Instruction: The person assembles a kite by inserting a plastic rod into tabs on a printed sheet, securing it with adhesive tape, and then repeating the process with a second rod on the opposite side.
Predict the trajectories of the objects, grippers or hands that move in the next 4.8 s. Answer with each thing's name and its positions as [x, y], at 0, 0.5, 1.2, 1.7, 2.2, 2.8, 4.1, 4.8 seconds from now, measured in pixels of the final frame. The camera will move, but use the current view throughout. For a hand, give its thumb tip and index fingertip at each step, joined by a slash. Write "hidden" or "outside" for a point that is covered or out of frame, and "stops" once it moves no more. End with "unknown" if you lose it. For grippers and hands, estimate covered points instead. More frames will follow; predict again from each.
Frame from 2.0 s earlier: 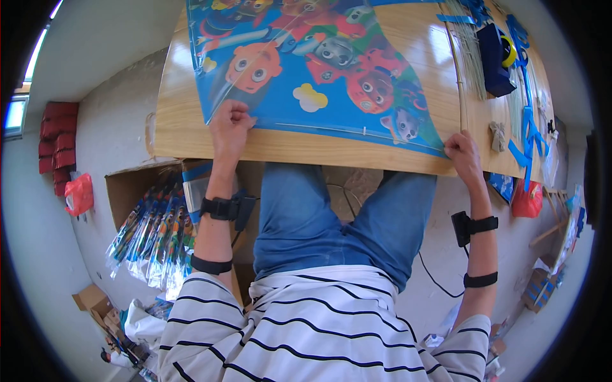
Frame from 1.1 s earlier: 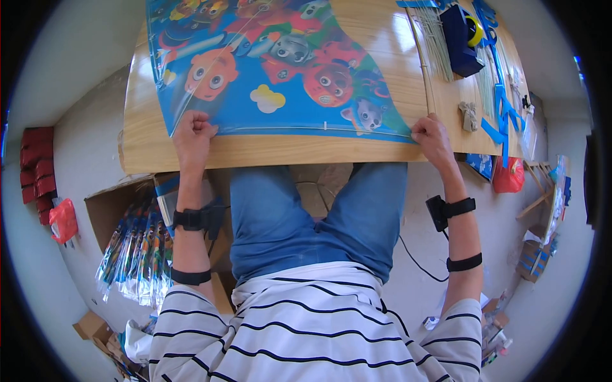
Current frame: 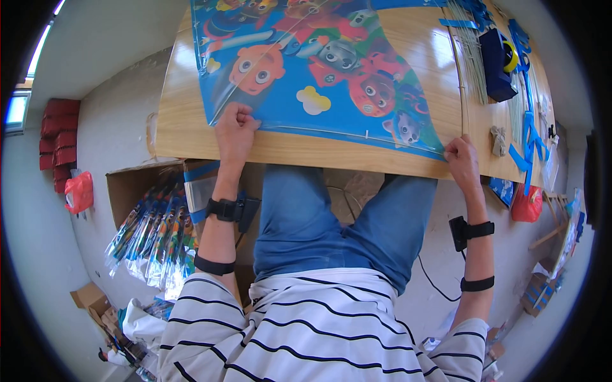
left hand: [257, 122]/[249, 112] [257, 123]/[250, 114] [253, 129]/[244, 113] [291, 169]/[274, 123] [296, 176]/[276, 121] [341, 193]/[350, 135] [304, 184]/[299, 130] [361, 133]/[363, 134]
right hand: [449, 154]/[451, 153] [449, 155]/[451, 153] [450, 149]/[454, 135] [282, 166]/[290, 121] [312, 170]/[334, 127] [370, 175]/[401, 140] [368, 175]/[388, 136] [379, 138]/[375, 135]

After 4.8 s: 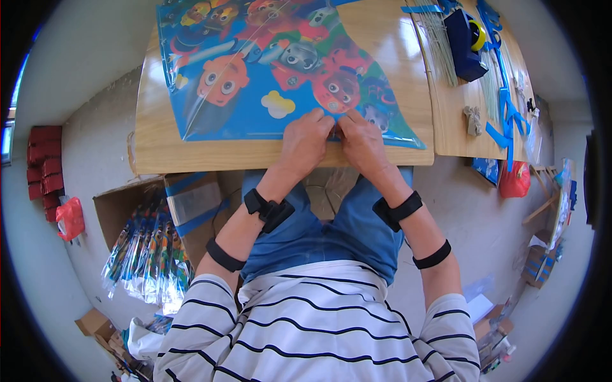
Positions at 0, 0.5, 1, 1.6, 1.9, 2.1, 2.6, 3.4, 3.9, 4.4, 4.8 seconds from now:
short clear tape piece: hidden hidden hidden [485, 66] [488, 69] [484, 80] [472, 89] [333, 129] stops
left hand: [327, 130]/[328, 130] [265, 131]/[265, 131] [235, 139]/[233, 138] [241, 162]/[239, 160] [246, 163]/[245, 160] [248, 162]/[246, 159] [252, 162]/[250, 161] [331, 180]/[335, 172] [333, 172]/[336, 163] [341, 179]/[342, 161] [340, 180]/[342, 162]
right hand: [345, 132]/[341, 130] [381, 135]/[380, 132] [466, 105]/[470, 100] [482, 60]/[482, 61] [487, 63]/[487, 67] [482, 76]/[480, 79] [475, 81]/[473, 82] [342, 122]/[344, 123] [341, 124]/[341, 123] [345, 102]/[351, 91] [344, 120]/[352, 115]

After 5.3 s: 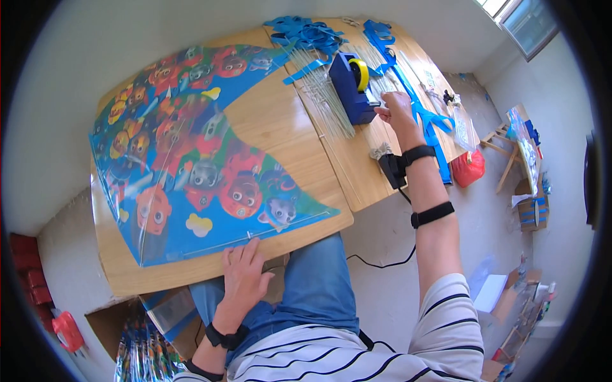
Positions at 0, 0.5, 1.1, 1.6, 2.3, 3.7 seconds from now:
short clear tape piece: [376, 103] [376, 105] [370, 116] [283, 180] [244, 233] [249, 234]
left hand: [271, 277]/[261, 262] [269, 278]/[261, 263] [269, 277]/[261, 263] [264, 283]/[256, 270] [251, 282]/[243, 270] [258, 272]/[250, 258]
right hand: [379, 94]/[381, 97] [378, 94]/[381, 98] [373, 112]/[373, 114] [283, 179]/[286, 180] [246, 227]/[246, 226] [248, 231]/[252, 220]

